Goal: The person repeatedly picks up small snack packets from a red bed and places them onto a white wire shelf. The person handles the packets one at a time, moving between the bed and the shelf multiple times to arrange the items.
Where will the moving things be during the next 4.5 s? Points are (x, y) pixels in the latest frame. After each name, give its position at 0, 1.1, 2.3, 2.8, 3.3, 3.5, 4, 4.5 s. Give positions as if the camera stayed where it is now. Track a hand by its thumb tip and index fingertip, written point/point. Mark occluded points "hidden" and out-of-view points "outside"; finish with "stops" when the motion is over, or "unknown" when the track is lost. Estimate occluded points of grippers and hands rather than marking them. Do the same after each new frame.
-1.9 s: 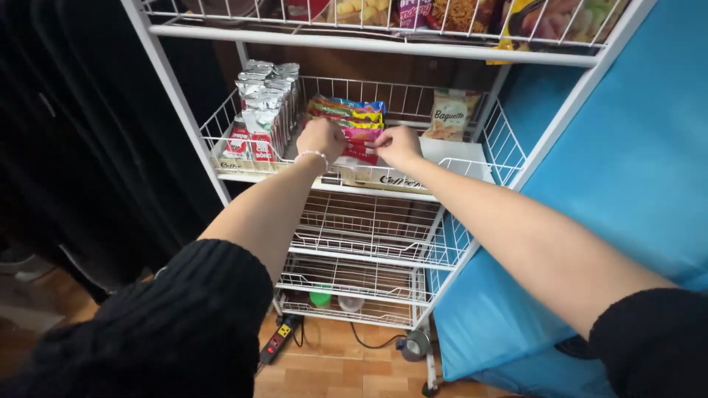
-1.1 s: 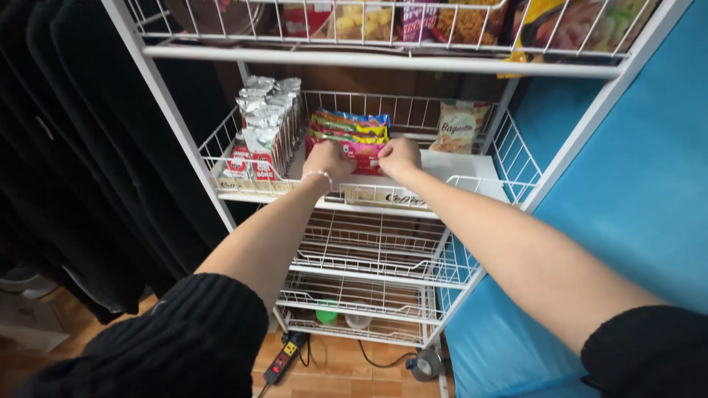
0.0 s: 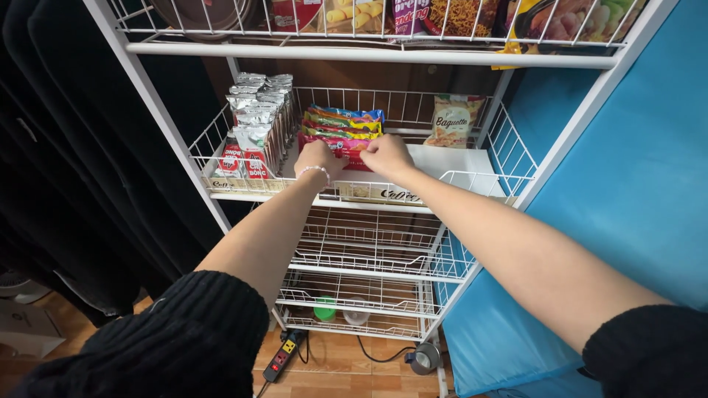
right hand: (361, 155)/(362, 160) (361, 171)/(362, 170) stops

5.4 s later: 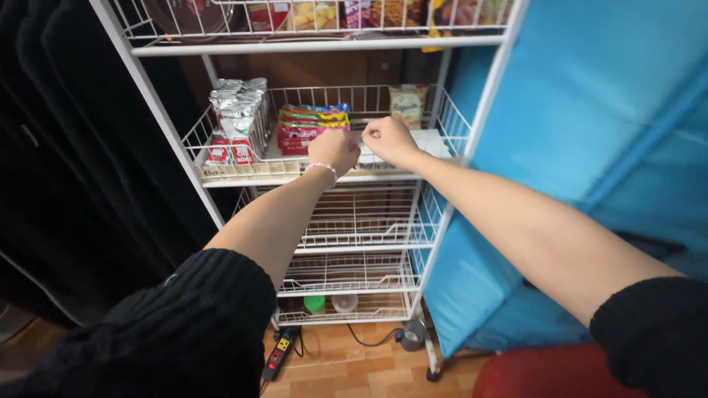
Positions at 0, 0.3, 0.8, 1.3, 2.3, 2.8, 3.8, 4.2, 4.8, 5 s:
small red snack packet: hidden hidden hidden hidden outside outside outside outside outside (446, 350)
left hand: (356, 150)/(352, 154) (392, 211)/(386, 213) outside outside outside outside outside outside (534, 382)/outside (457, 333)/(453, 341)
right hand: (365, 137)/(363, 142) (407, 198)/(404, 201) outside outside outside outside outside outside outside/(545, 393) (464, 334)/(463, 325)

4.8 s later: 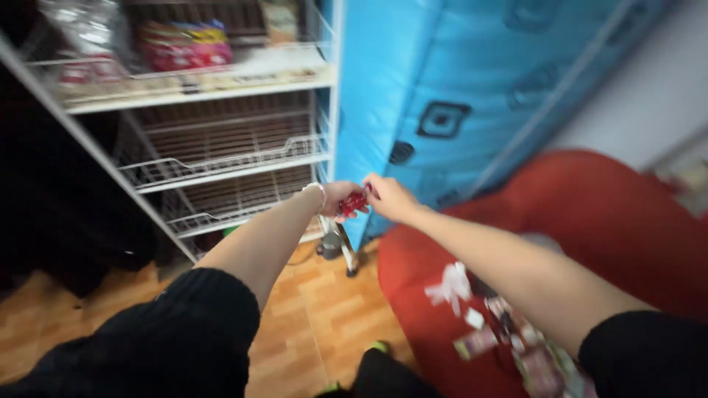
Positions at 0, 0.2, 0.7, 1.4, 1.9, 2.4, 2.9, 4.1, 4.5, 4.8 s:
small red snack packet: (353, 202) (301, 172) (188, 35) (178, 51) (175, 50) (177, 60) (175, 60) hidden hidden hidden
left hand: (366, 191)/(365, 203) (313, 168)/(312, 174) (187, 39)/(185, 32) (173, 67)/(176, 67) (169, 66)/(169, 65) (180, 70)/(179, 76) (173, 64)/(173, 73) (383, 102)/(382, 106) (491, 239)/(485, 239) (577, 314)/(569, 315)
right hand: (367, 189)/(365, 187) (315, 165)/(314, 160) (203, 39)/(197, 29) (188, 68)/(189, 62) (189, 61)/(187, 55) (190, 71)/(187, 74) (190, 71)/(186, 73) (394, 103)/(389, 101) (497, 240)/(495, 236) (584, 320)/(580, 315)

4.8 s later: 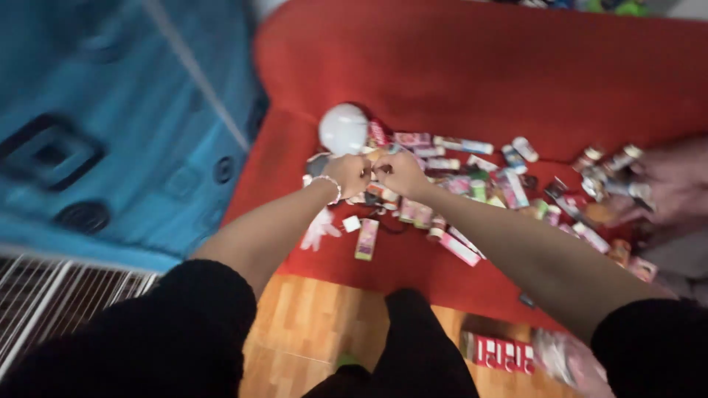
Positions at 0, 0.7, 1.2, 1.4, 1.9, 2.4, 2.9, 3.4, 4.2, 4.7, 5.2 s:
small red snack packet: hidden hidden hidden (499, 181) (505, 154) (422, 130) (248, 149) outside outside outside outside
left hand: (367, 175)/(367, 179) (452, 195)/(449, 179) (450, 202)/(445, 187) (444, 203)/(441, 190) (450, 181)/(449, 184) (415, 135)/(404, 138) (235, 151)/(227, 155) outside outside outside outside
right hand: (376, 172)/(373, 170) (496, 172)/(497, 165) (496, 185)/(498, 171) (497, 184)/(504, 178) (507, 160)/(505, 150) (434, 124)/(429, 114) (257, 143)/(262, 131) outside outside outside outside

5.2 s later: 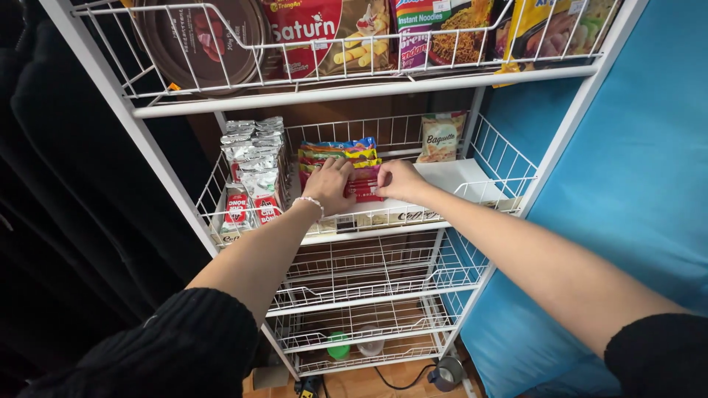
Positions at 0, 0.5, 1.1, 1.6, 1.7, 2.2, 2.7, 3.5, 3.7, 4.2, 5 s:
left hand: (355, 200)/(350, 182) (357, 203)/(349, 182) (394, 171)/(390, 156) (538, 292)/(541, 275) (576, 338)/(582, 323) outside outside outside outside outside outside
right hand: (373, 194)/(378, 186) (373, 195)/(378, 189) (419, 156)/(423, 152) (568, 302)/(570, 299) (609, 356)/(608, 349) outside outside outside unknown

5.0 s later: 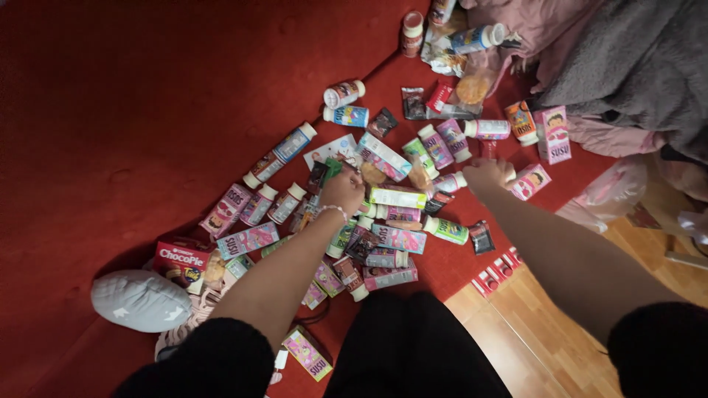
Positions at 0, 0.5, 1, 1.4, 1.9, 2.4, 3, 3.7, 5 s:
small red snack packet: (488, 149) (482, 146) (470, 160) (450, 288) outside outside outside outside hidden
left hand: (365, 189)/(366, 190) (373, 204)/(372, 194) (391, 220)/(392, 212) (444, 278)/(438, 255) outside outside outside outside outside
right hand: (465, 169)/(472, 159) (464, 158)/(468, 150) (467, 169)/(459, 163) (480, 317)/(470, 280) outside outside outside outside outside

